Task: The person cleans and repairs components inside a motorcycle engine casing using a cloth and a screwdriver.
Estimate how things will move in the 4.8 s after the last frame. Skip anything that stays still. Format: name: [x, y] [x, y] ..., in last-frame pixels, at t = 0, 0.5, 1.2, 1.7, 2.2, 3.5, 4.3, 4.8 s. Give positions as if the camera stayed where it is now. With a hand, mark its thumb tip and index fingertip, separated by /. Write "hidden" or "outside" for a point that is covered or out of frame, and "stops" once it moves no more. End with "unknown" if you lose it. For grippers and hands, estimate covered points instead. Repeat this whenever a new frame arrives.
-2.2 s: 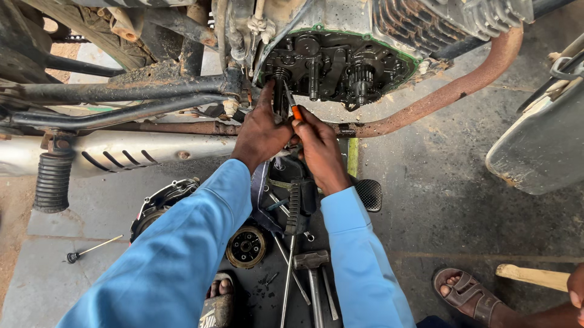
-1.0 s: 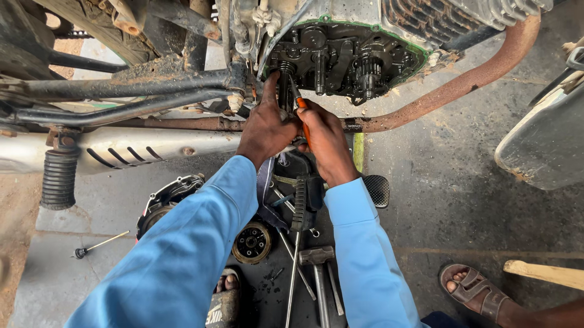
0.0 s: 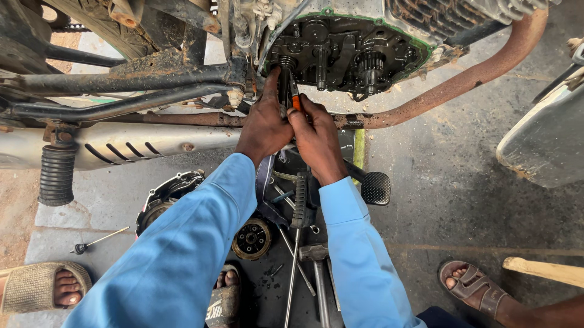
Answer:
right hand: [292, 110]/[296, 97] [294, 111]/[294, 98] [295, 112]/[290, 102] [306, 111]/[304, 99] [306, 109]/[304, 98] [310, 108]/[307, 97] [293, 98]/[304, 89] [294, 100]/[305, 88]

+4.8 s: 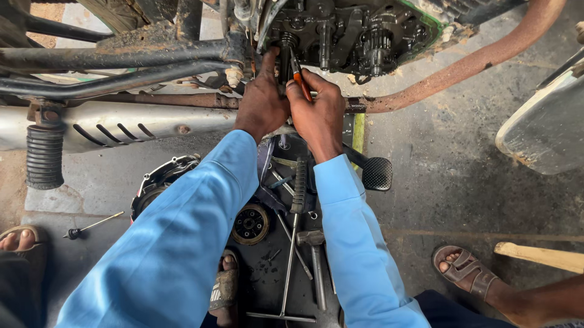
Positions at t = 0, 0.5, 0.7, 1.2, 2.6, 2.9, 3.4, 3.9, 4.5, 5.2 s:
orange-handled pliers: [298, 77] [302, 84] [301, 82] [294, 84] [315, 46] [310, 44] [312, 39] [355, 78] [303, 89] [294, 86]
left hand: [292, 95]/[271, 48] [291, 100]/[269, 47] [290, 102]/[269, 49] [295, 101]/[269, 48] [299, 104]/[268, 51] [300, 104]/[268, 50] [301, 104]/[270, 52] [299, 103]/[268, 48] [286, 101]/[267, 50] [282, 103]/[267, 47]
right hand: [292, 84]/[303, 71] [301, 91]/[306, 78] [303, 89]/[301, 80] [293, 93]/[302, 76] [299, 44]/[306, 34] [294, 44]/[303, 34] [299, 37]/[306, 29] [365, 81]/[353, 68] [302, 104]/[305, 74] [288, 101]/[298, 70]

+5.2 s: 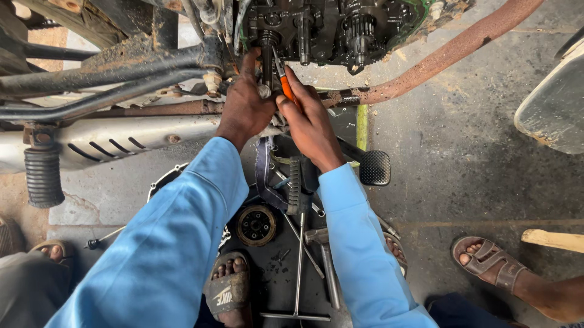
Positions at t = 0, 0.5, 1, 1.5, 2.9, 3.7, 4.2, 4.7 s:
orange-handled pliers: [285, 84] [283, 84] [281, 84] [295, 85] [307, 96] [270, 81] [291, 110] [301, 112]
right hand: [280, 100]/[288, 67] [275, 95]/[285, 65] [275, 96]/[283, 65] [293, 96]/[296, 74] [340, 96]/[313, 86] [276, 94]/[276, 103] [300, 109]/[301, 88] [309, 92]/[284, 88]

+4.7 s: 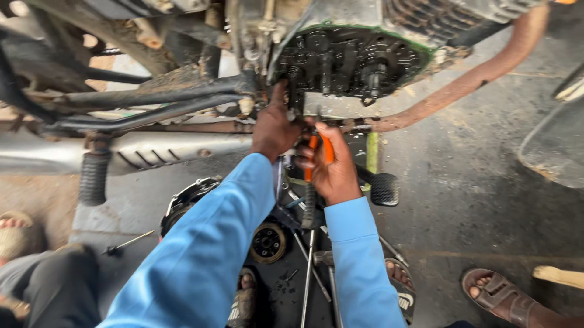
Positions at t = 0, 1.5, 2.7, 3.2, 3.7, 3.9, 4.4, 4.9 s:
orange-handled pliers: [319, 139] [300, 111] stops
right hand: [328, 123]/[306, 118] [294, 116]/[299, 113] [300, 118]/[310, 111] [303, 115]/[303, 119] [303, 114]/[301, 117] [303, 114]/[301, 119] [303, 115]/[301, 110] [300, 114]/[305, 106]

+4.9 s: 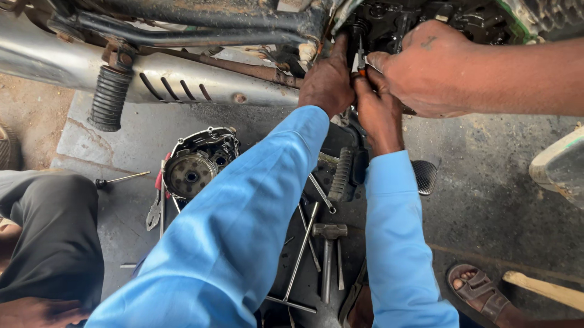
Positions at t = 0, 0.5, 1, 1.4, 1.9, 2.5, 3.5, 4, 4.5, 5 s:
left hand: [352, 82]/[336, 33] [349, 81]/[333, 32] [354, 77]/[335, 34] [350, 83]/[335, 33] [348, 85]/[336, 30] [349, 80]/[334, 32] [363, 89]/[338, 19] stops
right hand: [358, 76]/[361, 69] [356, 76]/[362, 68] [356, 74]/[359, 67] [361, 76]/[361, 72] [359, 74]/[354, 72] [356, 72]/[361, 67] [373, 67]/[377, 64] [376, 66]/[374, 62] [380, 68]/[377, 66] [391, 50]/[379, 52]

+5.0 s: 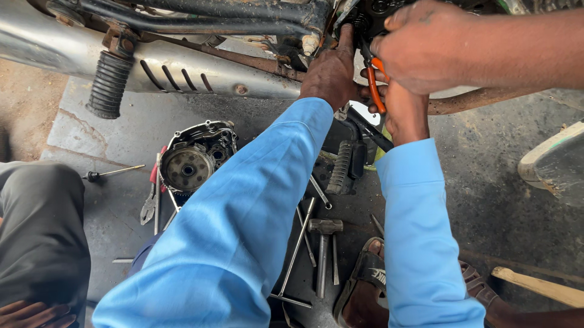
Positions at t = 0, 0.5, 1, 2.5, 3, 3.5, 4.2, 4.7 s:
orange-handled pliers: [371, 70] [378, 67] [380, 78] hidden hidden hidden hidden hidden
right hand: [392, 54]/[380, 56] [390, 60]/[381, 65] [377, 91]/[386, 83] [282, 241]/[273, 229] [282, 220]/[277, 210] [175, 280]/[157, 269] [253, 204]/[242, 198] [298, 205]/[283, 205]

